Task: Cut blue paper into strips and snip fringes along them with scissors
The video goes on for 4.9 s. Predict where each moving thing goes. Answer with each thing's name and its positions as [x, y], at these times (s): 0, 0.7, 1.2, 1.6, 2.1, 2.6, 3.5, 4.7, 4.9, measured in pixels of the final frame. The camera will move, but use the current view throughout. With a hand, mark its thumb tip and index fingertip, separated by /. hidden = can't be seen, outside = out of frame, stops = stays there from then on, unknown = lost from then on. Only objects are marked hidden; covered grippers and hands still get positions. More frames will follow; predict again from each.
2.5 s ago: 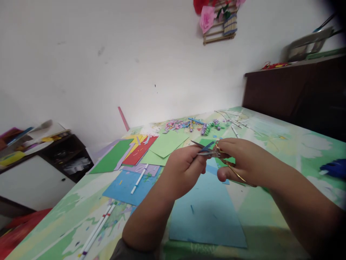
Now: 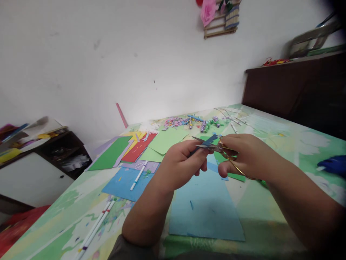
gold-handled scissors: [219, 149] [218, 151] [218, 151] [220, 152] [221, 155] [219, 153] [215, 152] [219, 154] [220, 156]
dark blue paper strip: [207, 142] [206, 141] [208, 143] [209, 143] [211, 150] [208, 143] [207, 143] [210, 144] [210, 146]
left hand: [207, 149]/[209, 155] [204, 149]/[208, 161] [206, 151]/[211, 160] [205, 152]/[207, 170] [212, 157]/[218, 167] [206, 153]/[210, 169] [205, 151]/[210, 160] [206, 154]/[213, 164] [205, 156]/[212, 168]
right hand: [211, 169]/[232, 158] [211, 172]/[224, 161] [210, 171]/[230, 160] [212, 174]/[221, 161] [213, 175]/[226, 163] [215, 174]/[222, 162] [207, 171]/[223, 161] [214, 177]/[225, 164] [217, 179]/[225, 167]

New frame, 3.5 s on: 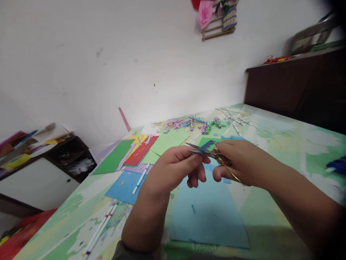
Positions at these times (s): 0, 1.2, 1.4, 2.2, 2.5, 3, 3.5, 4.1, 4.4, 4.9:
left hand: [202, 155]/[208, 164] [204, 158]/[212, 168] [203, 160]/[210, 173] [203, 155]/[208, 161] [203, 151]/[208, 157] [203, 153]/[209, 162] [202, 155]/[207, 167] [202, 152]/[207, 160] stops
right hand: [207, 174]/[222, 164] [213, 181]/[225, 168] [216, 184]/[225, 171] [205, 171]/[224, 166] [210, 170]/[224, 162] [208, 171]/[222, 163] [209, 173]/[220, 169] [206, 170]/[221, 167] [207, 172]/[220, 166] [205, 169]/[218, 167]

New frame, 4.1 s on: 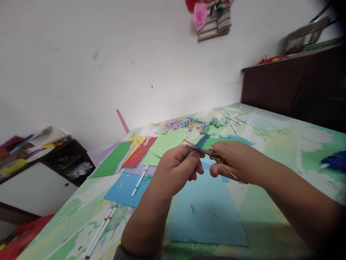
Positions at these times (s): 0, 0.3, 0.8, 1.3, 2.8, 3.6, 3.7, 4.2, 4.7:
left hand: [198, 153]/[204, 160] [197, 153]/[202, 163] [196, 154]/[201, 162] [197, 152]/[202, 160] [199, 155]/[205, 163] [197, 155]/[200, 164] [194, 153]/[198, 164] [198, 156]/[203, 164] [195, 155]/[199, 167]
right hand: [204, 170]/[218, 167] [204, 172]/[217, 165] [202, 169]/[215, 166] [204, 170]/[217, 161] [204, 174]/[215, 166] [201, 174]/[211, 168] [202, 175]/[213, 167] [204, 175]/[213, 167] [208, 179]/[216, 166]

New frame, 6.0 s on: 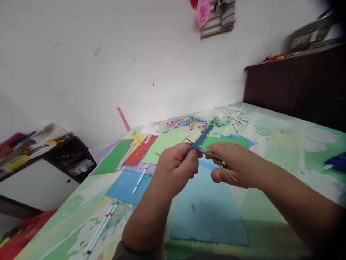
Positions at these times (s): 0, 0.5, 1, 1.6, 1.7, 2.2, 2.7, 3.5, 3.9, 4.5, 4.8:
gold-handled scissors: [211, 156] [208, 158] [209, 155] [209, 160] [210, 161] [209, 160] [208, 162] [209, 158] [210, 157] [209, 156] [208, 155]
dark blue paper strip: [202, 138] [201, 138] [200, 134] [204, 138] [204, 138] [203, 138] [204, 140] [205, 138] [213, 142] [211, 147] [209, 139]
left hand: [195, 152]/[199, 165] [193, 151]/[197, 161] [191, 147]/[193, 160] [192, 151]/[191, 163] [192, 152]/[191, 164] [190, 151]/[191, 165] [192, 154]/[195, 165] [194, 150]/[192, 167] [201, 155]/[199, 171] [199, 155]/[198, 168] [199, 152]/[200, 163]
right hand: [207, 177]/[217, 167] [197, 173]/[209, 168] [198, 170]/[207, 164] [209, 175]/[206, 171] [211, 176]/[207, 173] [209, 179]/[207, 171] [208, 179]/[205, 173] [204, 178]/[210, 167] [210, 181]/[211, 166] [196, 174]/[207, 164] [197, 170]/[211, 163]

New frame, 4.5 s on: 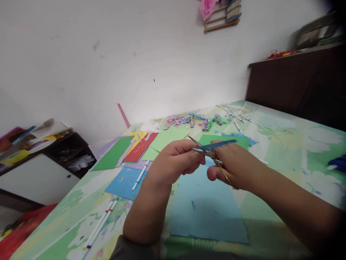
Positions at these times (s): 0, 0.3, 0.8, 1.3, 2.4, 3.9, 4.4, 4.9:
dark blue paper strip: [215, 145] [213, 136] [215, 139] [216, 133] [222, 134] [221, 140] [220, 133] [220, 132]
left hand: [203, 153]/[201, 166] [202, 150]/[203, 161] [203, 150]/[206, 158] [201, 143]/[205, 153] [203, 146]/[207, 157] [205, 146]/[206, 157] [203, 144]/[205, 156] [206, 146]/[214, 160]
right hand: [199, 172]/[209, 163] [200, 168]/[213, 162] [200, 168]/[210, 163] [209, 171]/[210, 160] [201, 169]/[218, 162] [200, 165]/[213, 160] [202, 165]/[213, 159] [212, 171]/[214, 162]

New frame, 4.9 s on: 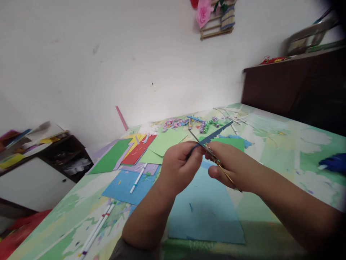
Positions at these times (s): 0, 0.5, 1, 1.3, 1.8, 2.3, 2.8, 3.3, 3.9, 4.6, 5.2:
left hand: [201, 148]/[209, 161] [199, 146]/[204, 158] [196, 148]/[202, 158] [198, 149]/[201, 160] [199, 146]/[202, 157] [200, 147]/[202, 158] [199, 145]/[199, 158] [200, 146]/[201, 159] [196, 146]/[199, 159] [192, 148]/[196, 157] [193, 148]/[194, 160]
right hand: [207, 172]/[210, 164] [197, 170]/[206, 164] [208, 172]/[207, 165] [208, 172]/[209, 167] [201, 170]/[204, 169] [206, 172]/[209, 167] [204, 174]/[204, 165] [200, 169]/[201, 167] [201, 169]/[203, 167] [198, 167]/[204, 166] [198, 167]/[206, 167]

